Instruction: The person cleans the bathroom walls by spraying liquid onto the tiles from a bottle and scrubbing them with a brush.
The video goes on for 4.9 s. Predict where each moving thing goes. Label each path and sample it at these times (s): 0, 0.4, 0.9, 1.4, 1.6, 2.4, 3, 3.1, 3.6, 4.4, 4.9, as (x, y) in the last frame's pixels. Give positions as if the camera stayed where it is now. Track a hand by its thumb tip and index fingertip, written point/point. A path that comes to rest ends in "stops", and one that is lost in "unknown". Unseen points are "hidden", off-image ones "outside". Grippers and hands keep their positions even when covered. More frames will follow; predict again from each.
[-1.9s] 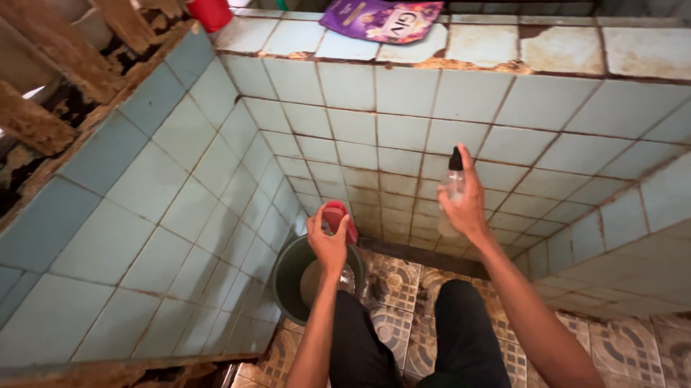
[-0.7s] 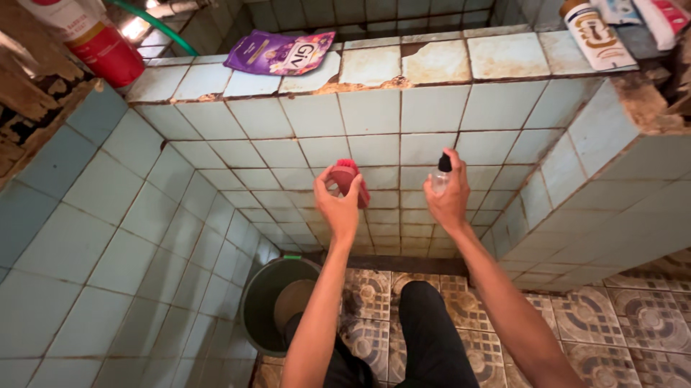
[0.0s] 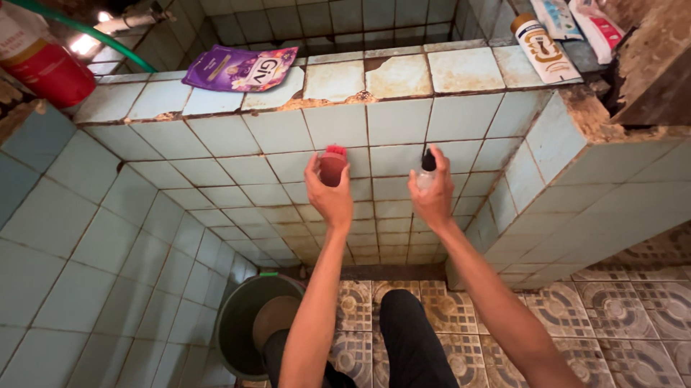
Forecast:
red scrub brush: (333, 168) (333, 167) (336, 168) (354, 186) (348, 193) (355, 195) (376, 191) (373, 192) (289, 195) (278, 189) (302, 191)
clear spray bottle with black nozzle: (426, 180) (437, 171) (436, 172) (436, 172) (435, 174) (435, 172) (438, 171) (436, 172) (438, 171) stops
left hand: (348, 165)/(320, 154) (348, 161)/(323, 160) (348, 165)/(324, 160) (365, 183)/(346, 181) (360, 193)/(340, 188) (370, 197)/(349, 189) (380, 196)/(367, 187) (379, 197)/(366, 187) (303, 190)/(280, 191) (293, 183)/(272, 186) (315, 186)/(294, 186)
right hand: (412, 172)/(433, 145) (425, 163)/(451, 135) (426, 166)/(446, 139) (425, 165)/(450, 139) (425, 167)/(448, 142) (425, 167)/(449, 142) (427, 164)/(451, 141) stops

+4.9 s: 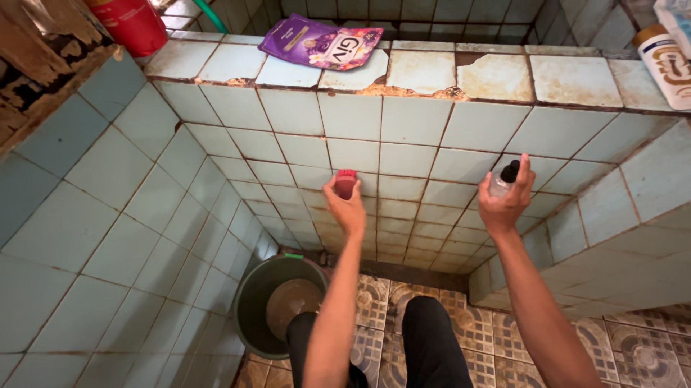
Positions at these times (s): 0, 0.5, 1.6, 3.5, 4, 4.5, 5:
red scrub brush: (345, 184) (350, 208) (277, 247) (319, 244) (335, 213) (355, 218) (348, 177)
clear spray bottle with black nozzle: (502, 183) (503, 178) (359, 231) (463, 36) (476, 35) stops
left hand: (360, 181)/(338, 177) (362, 203)/(339, 193) (276, 241)/(257, 237) (316, 237)/(299, 231) (326, 213)/(316, 212) (344, 213)/(345, 216) (333, 178)/(327, 186)
right hand: (490, 174)/(526, 155) (489, 174)/(529, 153) (373, 195)/(359, 209) (421, 65)/(425, 74) (350, 217)/(343, 228) (358, 214)/(360, 216) (357, 182)/(358, 187)

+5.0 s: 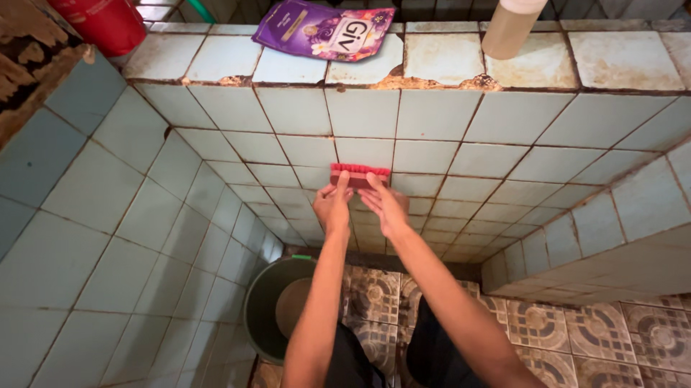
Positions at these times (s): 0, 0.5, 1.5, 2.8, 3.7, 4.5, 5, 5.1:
red scrub brush: (360, 176) (366, 207) (361, 166) (320, 173) (321, 173) (341, 224) (321, 135) (321, 118)
left hand: (344, 178)/(337, 185) (352, 208)/(346, 213) (344, 167)/(335, 172) (302, 174)/(298, 179) (302, 172)/(299, 180) (331, 213)/(331, 227) (299, 136)/(292, 145) (298, 117)/(288, 128)
right hand: (371, 181)/(370, 185) (374, 212)/(375, 211) (373, 169)/(371, 172) (328, 178)/(330, 179) (330, 179)/(333, 182) (346, 218)/(349, 220) (334, 141)/(333, 143) (335, 124)/(333, 127)

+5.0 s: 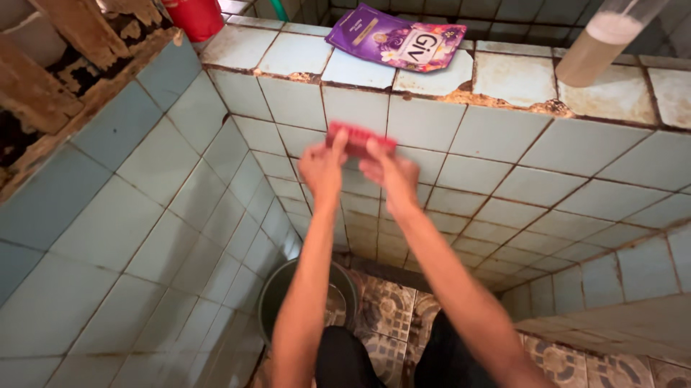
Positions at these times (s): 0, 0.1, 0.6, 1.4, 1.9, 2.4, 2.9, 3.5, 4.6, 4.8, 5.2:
red scrub brush: (361, 140) (364, 123) (375, 225) (408, 168) (386, 227) (379, 208) (392, 188) (376, 227) (356, 198) (357, 209) (365, 227)
left hand: (340, 138)/(330, 147) (343, 120)/(330, 130) (363, 218)/(361, 225) (391, 168)/(377, 171) (372, 224)/(368, 227) (365, 201)/(356, 207) (375, 183)/(365, 186) (364, 218)/(361, 224) (340, 190)/(336, 195) (342, 202)/(338, 206) (357, 216)/(358, 229)
right hand: (373, 147)/(371, 149) (379, 130)/(374, 134) (381, 223)/(383, 226) (421, 175)/(417, 177) (393, 228)/(394, 231) (388, 208)/(387, 211) (403, 190)/(401, 191) (383, 224)/(386, 228) (362, 197)/(365, 199) (362, 210)/(365, 213) (366, 221)/(373, 224)

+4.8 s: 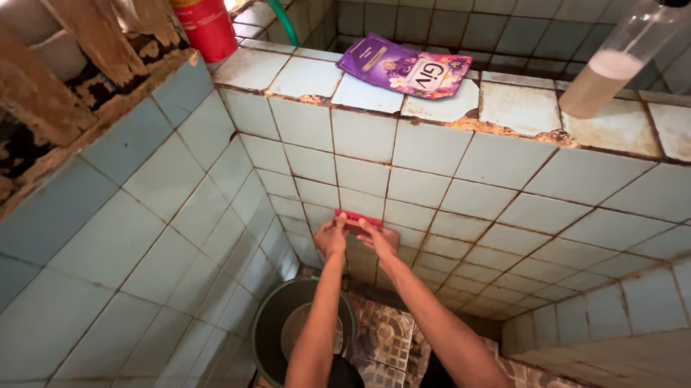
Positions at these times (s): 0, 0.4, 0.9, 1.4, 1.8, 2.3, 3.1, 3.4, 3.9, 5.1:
red scrub brush: (357, 222) (365, 240) (349, 249) (290, 269) (269, 286) (281, 290) (282, 304) (274, 308) (298, 293) (300, 290)
clear spray bottle with black nozzle: (619, 61) (619, 61) (619, 61) (619, 61) (582, 82) (370, 264) (368, 255) (372, 254) (419, 264) (389, 262)
left hand: (343, 214)/(338, 218) (357, 228)/(358, 241) (353, 247)/(347, 251) (292, 268)/(285, 268) (269, 286)/(263, 287) (277, 293)/(267, 284) (277, 307)/(268, 297) (270, 311)/(260, 301) (294, 294)/(286, 285) (297, 293)/(288, 283)
right hand: (363, 222)/(366, 226) (367, 234)/(372, 237) (393, 239)/(396, 232) (549, 65)/(653, 34) (548, 58)/(583, 48) (384, 223)/(365, 247) (372, 216)/(367, 231) (382, 216)/(374, 229) (437, 228)/(422, 245) (394, 228)/(387, 246)

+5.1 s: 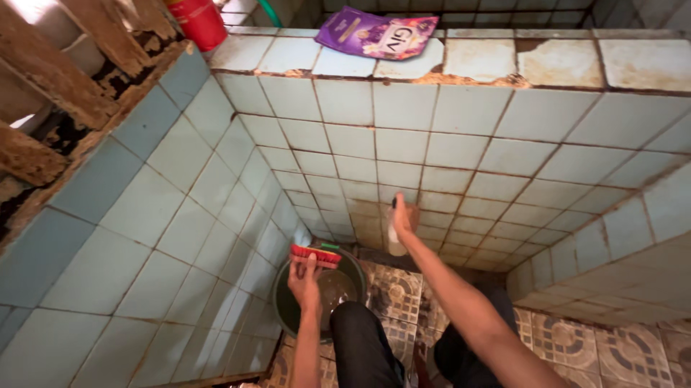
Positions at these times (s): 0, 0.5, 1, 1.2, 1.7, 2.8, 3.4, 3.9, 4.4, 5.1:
red scrub brush: (314, 257) (335, 255) (340, 254) (341, 255) (344, 245) (365, 207) (350, 149) (355, 197) (362, 209) (366, 162)
clear spray bottle with black nozzle: (396, 226) (419, 197) (509, 9) (503, 5) (518, 15) stops
left hand: (311, 259)/(303, 252) (332, 255)/(321, 248) (337, 256)/(329, 249) (337, 255)/(329, 250) (339, 242)/(335, 244) (354, 203)/(356, 211) (334, 146)/(329, 152) (345, 196)/(343, 198) (352, 203)/(351, 206) (352, 154)/(352, 166)
right hand: (397, 193)/(393, 212) (409, 168)/(411, 183) outside outside (396, 181)/(397, 186) (372, 209)/(375, 210) (364, 157)/(366, 160) (365, 203)/(366, 204) (368, 210)/(371, 212) (382, 162)/(382, 164)

